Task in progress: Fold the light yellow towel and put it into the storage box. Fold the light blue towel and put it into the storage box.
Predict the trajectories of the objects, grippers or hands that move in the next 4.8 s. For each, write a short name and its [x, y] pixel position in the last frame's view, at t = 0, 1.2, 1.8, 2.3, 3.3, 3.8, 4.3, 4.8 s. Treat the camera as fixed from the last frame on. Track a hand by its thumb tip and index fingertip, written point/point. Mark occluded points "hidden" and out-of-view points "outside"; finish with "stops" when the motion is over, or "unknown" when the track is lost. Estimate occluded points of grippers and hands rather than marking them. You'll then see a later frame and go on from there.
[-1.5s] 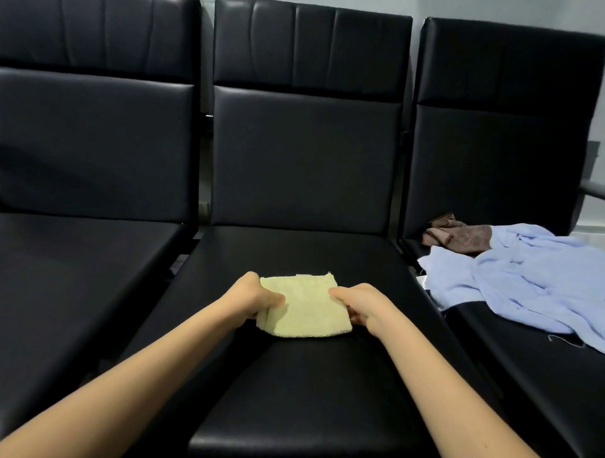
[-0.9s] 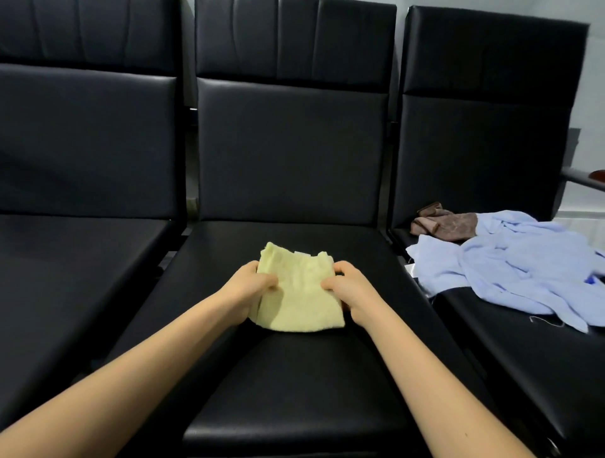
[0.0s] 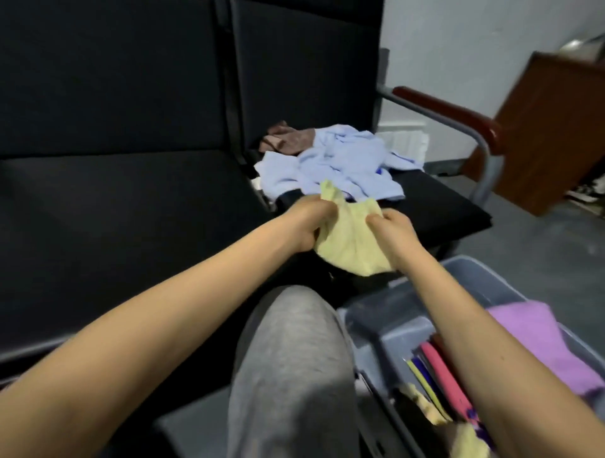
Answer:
light yellow towel: [352, 234] [434, 428] hidden hidden hidden hidden hidden hidden
light blue striped towel: [350, 162] [350, 162] [350, 162] [349, 164] [348, 196] [351, 212] [280, 160] [112, 164]
left hand: [330, 216]/[347, 208] [447, 329]/[461, 333] [354, 196]/[361, 198] [328, 199]/[323, 181] [334, 194]/[331, 196] [337, 185]/[336, 199] [254, 116]/[257, 122] [112, 188]/[119, 192]
right hand: [370, 219]/[364, 222] [437, 343]/[434, 355] [364, 211]/[364, 216] [341, 194]/[346, 181] [341, 194]/[345, 184] [413, 223]/[408, 244] [285, 114]/[290, 120] [170, 165]/[173, 163]

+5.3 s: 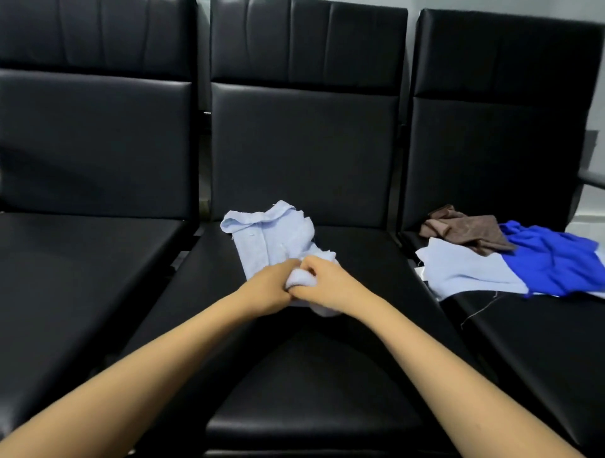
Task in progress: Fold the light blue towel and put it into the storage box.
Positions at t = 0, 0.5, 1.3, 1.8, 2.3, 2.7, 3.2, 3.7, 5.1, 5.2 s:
light blue striped towel: [279, 250] [263, 259] [250, 254] [287, 270] [292, 287] [301, 311] [302, 323] [301, 330] [302, 322] [303, 322]
left hand: [295, 294]/[305, 281] [283, 295]/[280, 261] [197, 229]/[197, 227] [261, 264]/[263, 263] [268, 313]/[249, 291] [273, 272]/[272, 269] [249, 264]/[240, 263] [268, 279]/[269, 270] [284, 287]/[287, 287] [290, 320]/[303, 316]
right hand: [294, 296]/[303, 292] [315, 311]/[301, 282] [345, 263]/[337, 267] [366, 219]/[352, 227] [345, 306]/[357, 310] [336, 269]/[321, 256] [340, 296]/[356, 310] [309, 269]/[319, 274] [328, 300]/[317, 299] [341, 316]/[326, 311]

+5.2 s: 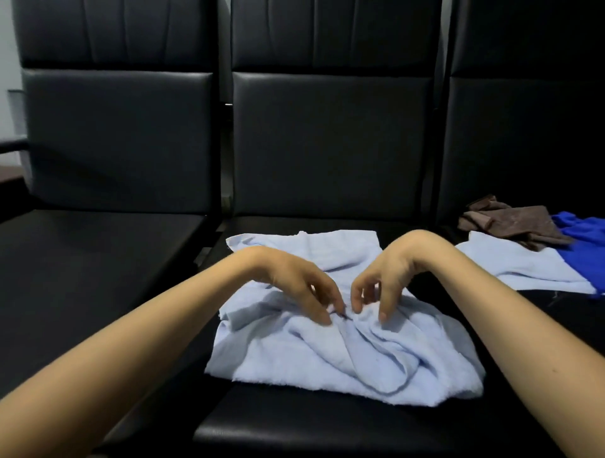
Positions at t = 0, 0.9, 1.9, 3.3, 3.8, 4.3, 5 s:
light blue striped towel: [338, 323] [321, 289] [315, 282] [342, 232] [339, 225] [356, 123] [347, 269]
left hand: [323, 320]/[336, 316] [263, 212]/[237, 216] [258, 238]/[257, 235] [246, 171]/[246, 173] [256, 128]/[257, 132] [245, 74]/[246, 76] [266, 212]/[275, 195]
right hand: [380, 316]/[362, 311] [402, 232]/[386, 235] [359, 244]/[350, 233] [458, 171]/[459, 173] [434, 135]/[425, 136] [481, 69]/[483, 72] [450, 237]/[434, 226]

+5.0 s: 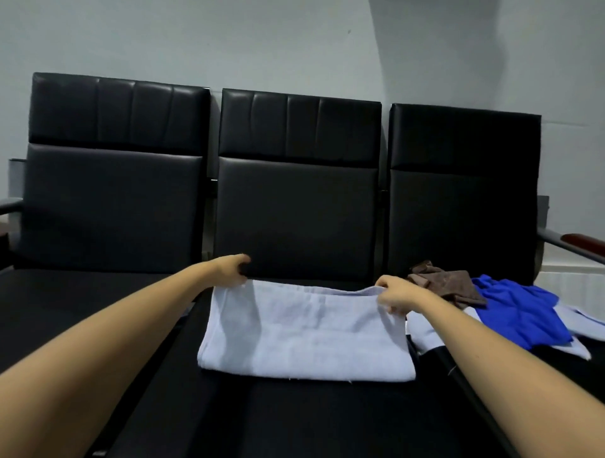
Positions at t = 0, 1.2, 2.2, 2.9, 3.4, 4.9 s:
light blue striped towel: [307, 330] [292, 380] [305, 262] [297, 357] [300, 358] outside
left hand: [242, 282]/[250, 265] [261, 348]/[252, 349] [274, 248]/[276, 239] [263, 365]/[249, 364] [278, 343]/[263, 341] [539, 412]/[544, 395]
right hand: [385, 304]/[375, 294] [344, 357]/[346, 357] [349, 254]/[350, 252] [342, 373]/[355, 388] [325, 342]/[331, 348] outside/[598, 396]

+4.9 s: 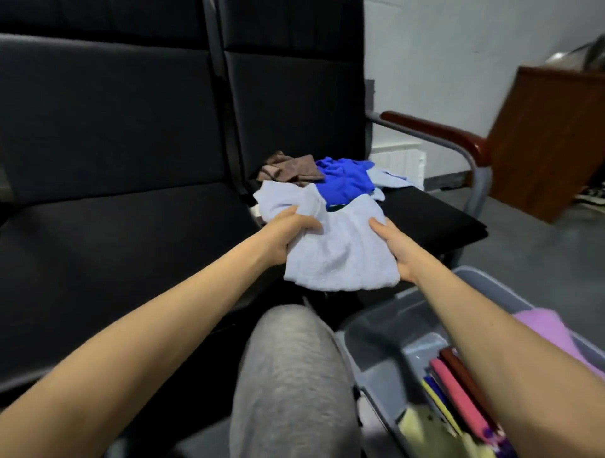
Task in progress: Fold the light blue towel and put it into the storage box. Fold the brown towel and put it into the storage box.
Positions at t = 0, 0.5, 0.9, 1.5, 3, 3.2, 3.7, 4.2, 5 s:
light blue striped towel: [340, 247] [466, 370] outside outside hidden hidden hidden hidden hidden
brown towel: [289, 168] [289, 168] [289, 168] [289, 168] [289, 168] [289, 168] [286, 186] [318, 170] [209, 189]
light blue towel with tag: [285, 198] [285, 198] [285, 198] [285, 198] [301, 209] [304, 211] [308, 223] [300, 222] [300, 222]
left hand: [322, 230]/[328, 219] [428, 335]/[426, 330] [434, 402]/[412, 379] [446, 322]/[449, 321] [319, 212]/[317, 217] [312, 210]/[312, 224] [304, 204]/[301, 197] [318, 155]/[316, 163] [148, 164]/[154, 162]
right hand: [366, 216]/[364, 211] [496, 358]/[491, 343] [489, 442]/[498, 449] [445, 326]/[441, 336] [326, 218]/[328, 228] [323, 218]/[325, 219] [321, 223]/[319, 207] [322, 223]/[323, 215] [206, 157]/[185, 132]

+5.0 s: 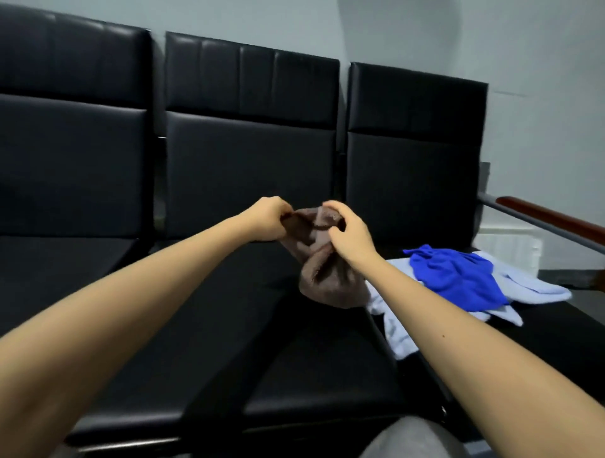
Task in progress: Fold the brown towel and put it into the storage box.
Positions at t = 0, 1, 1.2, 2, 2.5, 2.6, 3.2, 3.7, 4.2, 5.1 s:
brown towel: [323, 257] [244, 204] [254, 269] [244, 302] [258, 283] [261, 285] [248, 313] [258, 329] [266, 331] [264, 250]
left hand: [285, 231]/[290, 230] [193, 166]/[197, 168] [205, 254]/[205, 254] [195, 305]/[187, 306] [219, 247]/[209, 231] [236, 257]/[230, 240] [250, 293]/[229, 296] [228, 297]/[220, 298] [234, 299]/[233, 295] [232, 273]/[233, 262]
right hand: [334, 231]/[321, 207] [311, 191]/[311, 186] [324, 282]/[310, 265] [305, 283]/[316, 298] [304, 254]/[313, 256] [303, 257]/[318, 250] [274, 294]/[285, 293] [272, 301]/[277, 307] [280, 288]/[271, 292] [292, 275]/[292, 278]

